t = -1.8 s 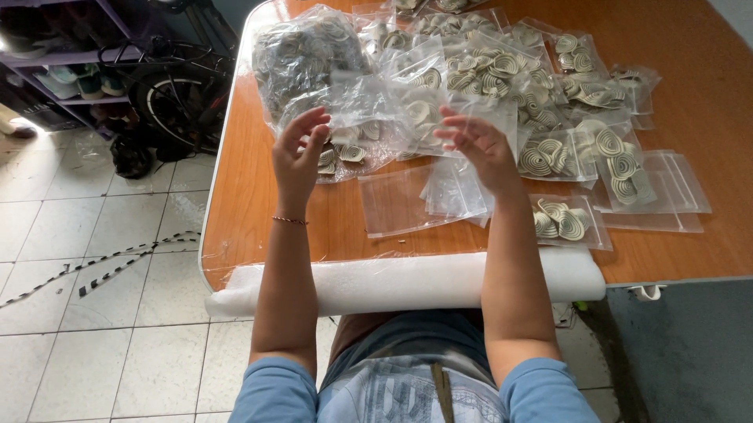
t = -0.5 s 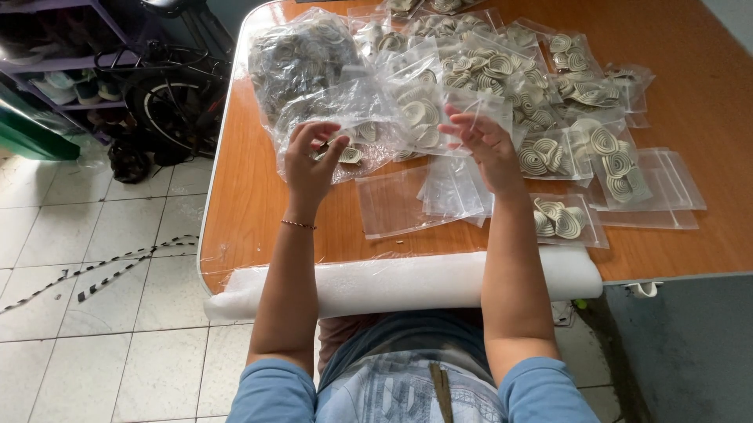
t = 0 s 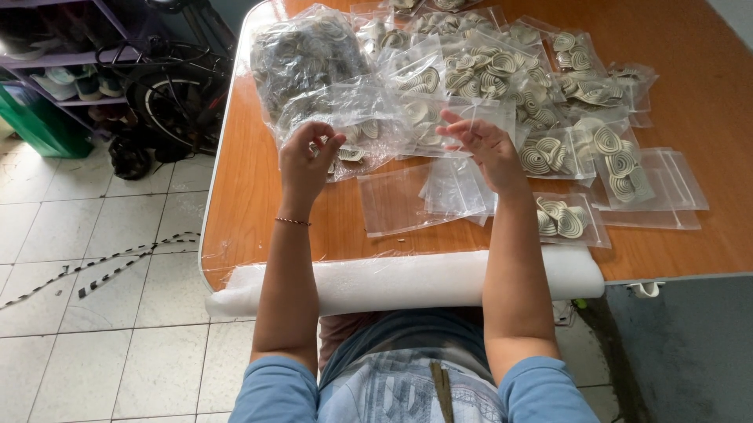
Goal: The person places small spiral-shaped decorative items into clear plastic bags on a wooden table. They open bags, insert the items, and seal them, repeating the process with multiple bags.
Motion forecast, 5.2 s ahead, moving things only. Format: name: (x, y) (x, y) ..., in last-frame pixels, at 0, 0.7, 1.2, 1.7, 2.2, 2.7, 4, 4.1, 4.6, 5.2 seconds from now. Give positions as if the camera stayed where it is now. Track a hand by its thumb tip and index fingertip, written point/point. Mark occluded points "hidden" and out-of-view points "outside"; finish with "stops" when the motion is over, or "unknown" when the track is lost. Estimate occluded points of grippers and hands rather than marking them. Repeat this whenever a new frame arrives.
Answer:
clear plastic zip bag: (424, 126) (402, 143) (378, 189) (348, 158) (306, 148) (289, 146) (303, 153) (307, 154) (297, 159) (311, 150)
cream striped spiral piece: hidden hidden hidden hidden hidden hidden hidden (376, 147) (394, 118) (351, 152)
left hand: (346, 137)/(334, 138) (328, 129)/(299, 102) (420, 222)/(409, 134) (401, 185)/(369, 120) (342, 159)/(256, 99) (321, 156)/(223, 110) (344, 149)/(240, 100) (347, 148)/(250, 98) (368, 163)/(299, 99) (356, 161)/(267, 94)
right hand: (461, 132)/(449, 129) (459, 139)/(442, 138) (434, 145)/(386, 161) (482, 119)/(427, 130) (388, 167)/(383, 161) (361, 188)/(362, 168) (362, 153)/(361, 147) (373, 150)/(365, 146) (402, 112)/(407, 102) (434, 97)/(406, 98)

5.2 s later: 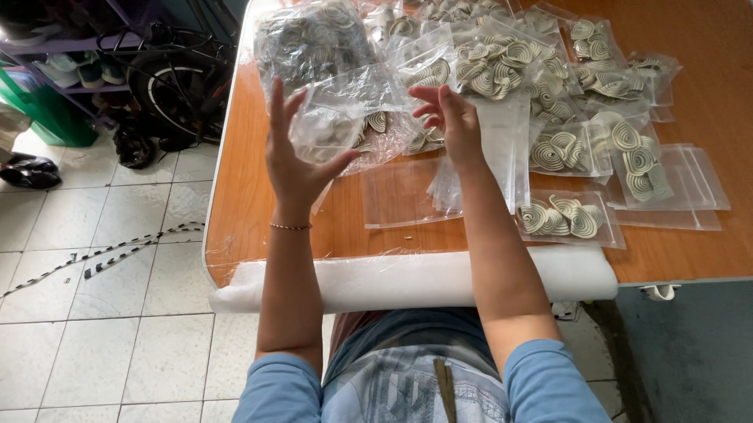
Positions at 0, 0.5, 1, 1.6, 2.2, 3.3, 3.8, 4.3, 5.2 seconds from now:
clear plastic zip bag: (318, 143) (291, 145) (284, 155) (293, 152) (298, 153) (300, 168) (283, 169) (280, 174) (265, 170)
cream striped spiral piece: (359, 144) (310, 185) (327, 189) (321, 189) (310, 192) (309, 206) (254, 195) (259, 194) (249, 200)
left hand: (364, 155)/(272, 83) (324, 153)/(222, 92) (249, 148)/(218, 87) (279, 145)/(227, 81) (322, 154)/(242, 84) (337, 166)/(246, 91) (363, 157)/(282, 92) (364, 163)/(314, 95) (336, 136)/(252, 88)
right hand: (446, 87)/(417, 88) (395, 130)/(388, 133) (365, 149)/(360, 126) (337, 142)/(348, 142) (346, 154)/(350, 147) (356, 154)/(363, 147) (361, 128)/(362, 122) (355, 133)/(354, 124) (335, 181)/(329, 169)

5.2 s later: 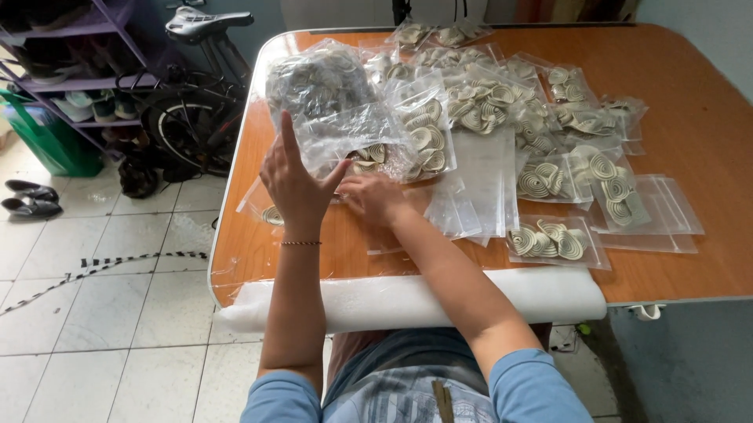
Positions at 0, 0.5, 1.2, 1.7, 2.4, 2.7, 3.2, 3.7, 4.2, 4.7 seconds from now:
clear plastic zip bag: (289, 188) (289, 188) (302, 183) (316, 176) (306, 179) (305, 179) (308, 182) (319, 198) (356, 212) (365, 216)
cream striped spiral piece: (273, 215) (274, 214) (285, 207) (296, 211) (311, 217) (310, 216) (313, 217) (338, 230) (355, 244) (360, 251)
cream striped spiral piece: hidden hidden hidden hidden hidden hidden (382, 167) (376, 156) (393, 127) (389, 127)
left hand: (354, 158)/(284, 114) (359, 160)/(286, 114) (377, 177)/(331, 118) (357, 161)/(282, 111) (332, 155)/(258, 116) (330, 154)/(256, 116) (335, 159)/(264, 116) (270, 158)/(296, 116) (320, 162)/(375, 150) (339, 170)/(393, 163)
right hand: (347, 202)/(341, 192) (368, 163)/(366, 155) (390, 140)/(394, 128) (384, 141)/(374, 143) (338, 201)/(338, 182) (352, 200)/(354, 175) (380, 166)/(375, 164) (387, 142)/(382, 143) (413, 125)/(411, 122) (408, 131)/(406, 125)

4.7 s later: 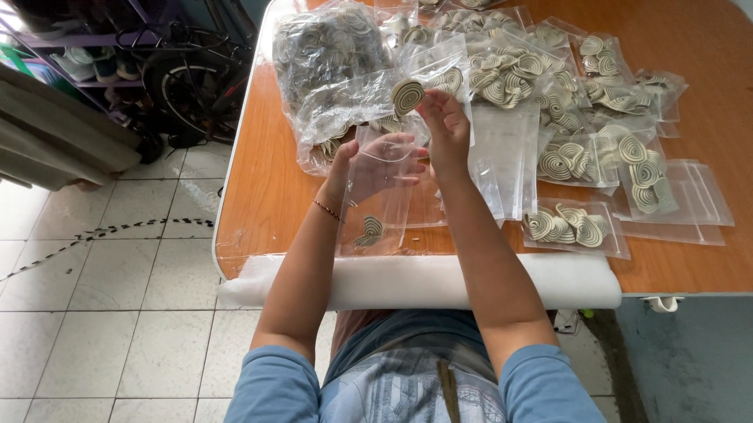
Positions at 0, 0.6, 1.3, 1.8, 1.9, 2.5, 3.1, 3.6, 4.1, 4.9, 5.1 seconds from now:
clear plastic zip bag: (376, 194) (353, 179) (360, 74) (254, 57) (254, 58) (260, 58) (263, 58) (265, 59) (269, 59) (249, 61) (245, 64)
cream striped spiral piece: (371, 230) (362, 212) (369, 132) (307, 102) (307, 103) (311, 104) (312, 104) (314, 105) (317, 106) (303, 103) (301, 104)
cream striped spiral piece: (407, 96) (362, 200) (370, 124) (305, 94) (306, 94) (309, 96) (311, 97) (313, 97) (316, 99) (302, 95) (300, 96)
left hand: (351, 142)/(409, 137) (288, 127)/(348, 99) (367, 140)/(359, 111) (292, 106)/(287, 97) (293, 107)/(289, 98) (297, 108)/(291, 98) (298, 108)/(294, 100) (299, 109)/(295, 101) (302, 109)/(298, 101) (289, 108)/(284, 101) (288, 106)/(283, 102)
right hand: (428, 102)/(425, 96) (395, 133)/(385, 135) (383, 135)/(384, 122) (371, 144)/(368, 137) (365, 153)/(359, 146) (347, 159)/(337, 145) (346, 163)/(347, 154) (368, 149)/(367, 139) (380, 134)/(370, 128) (327, 159)/(332, 148) (326, 163)/(338, 150)

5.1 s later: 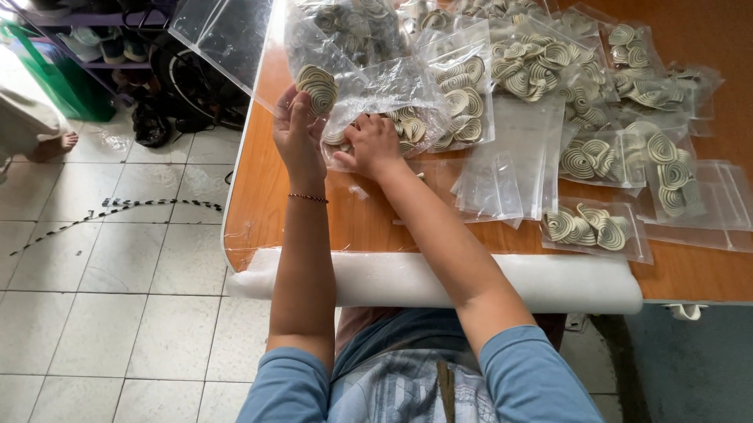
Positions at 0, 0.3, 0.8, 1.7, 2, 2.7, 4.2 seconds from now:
clear plastic zip bag: (259, 49) (260, 51) (279, 48) (390, 90) (388, 87) (392, 75) (412, 83)
cream striped spiral piece: (316, 93) (318, 94) (329, 98) (377, 122) (377, 120) (379, 128) (381, 126)
cream striped spiral piece: (315, 85) (316, 85) (329, 90) (379, 119) (379, 118) (381, 122) (384, 122)
cream striped spiral piece: hidden hidden (390, 149) (419, 40) (422, 43) (417, 62) hidden
curled cream spiral piece: (420, 176) (420, 176) (420, 176) (420, 176) (420, 176) (420, 176) (454, 92)
left hand: (303, 95)/(297, 90) (303, 96)/(297, 90) (321, 100)/(311, 90) (368, 131)/(365, 117) (369, 130)/(365, 116) (371, 133)/(367, 117) (377, 135)/(369, 117)
right hand: (338, 154)/(351, 141) (362, 145)/(368, 142) (391, 157)/(389, 150) (435, 29)/(426, 21) (437, 27)/(427, 20) (436, 34)/outside (470, 97)/(480, 74)

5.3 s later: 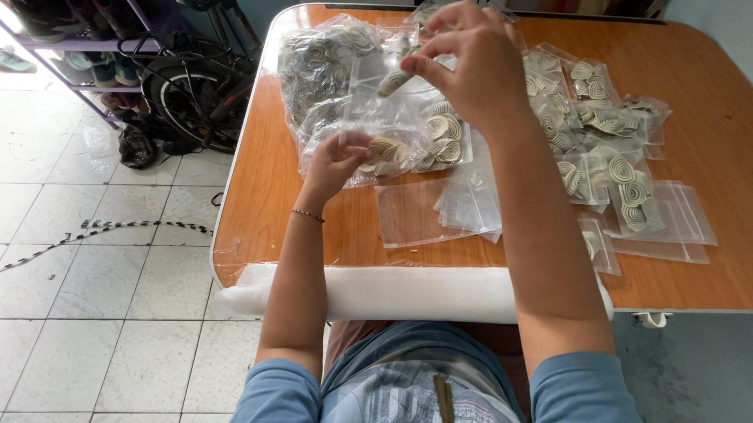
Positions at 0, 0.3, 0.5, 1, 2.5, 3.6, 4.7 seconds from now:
clear plastic zip bag: (388, 112) (376, 100) (351, 86) (366, 95) (359, 108) (366, 105) (370, 110)
cream striped spiral piece: (380, 150) (391, 156) (387, 144) (387, 153) (380, 165) (387, 161) (391, 166)
cream striped spiral piece: (384, 147) (398, 152) (395, 140) (390, 149) (383, 161) (391, 157) (397, 162)
cream striped spiral piece: (394, 154) (402, 157) (397, 146) (390, 156) (384, 169) (392, 165) (390, 172)
curled cream spiral piece: (393, 82) (388, 134) (375, 120) (383, 128) (379, 144) (384, 137) (387, 143)
left hand: (370, 154)/(370, 142) (381, 154)/(380, 141) (370, 143)/(370, 131) (381, 145)/(379, 133) (361, 133)/(362, 127) (372, 141)/(364, 130) (374, 151)/(370, 127)
right hand: (401, 66)/(418, 55) (406, 45)/outside (406, 91)/(416, 58) (387, 145)/(398, 138) (381, 163)/(386, 145) (389, 145)/(394, 140) (395, 147)/(395, 142)

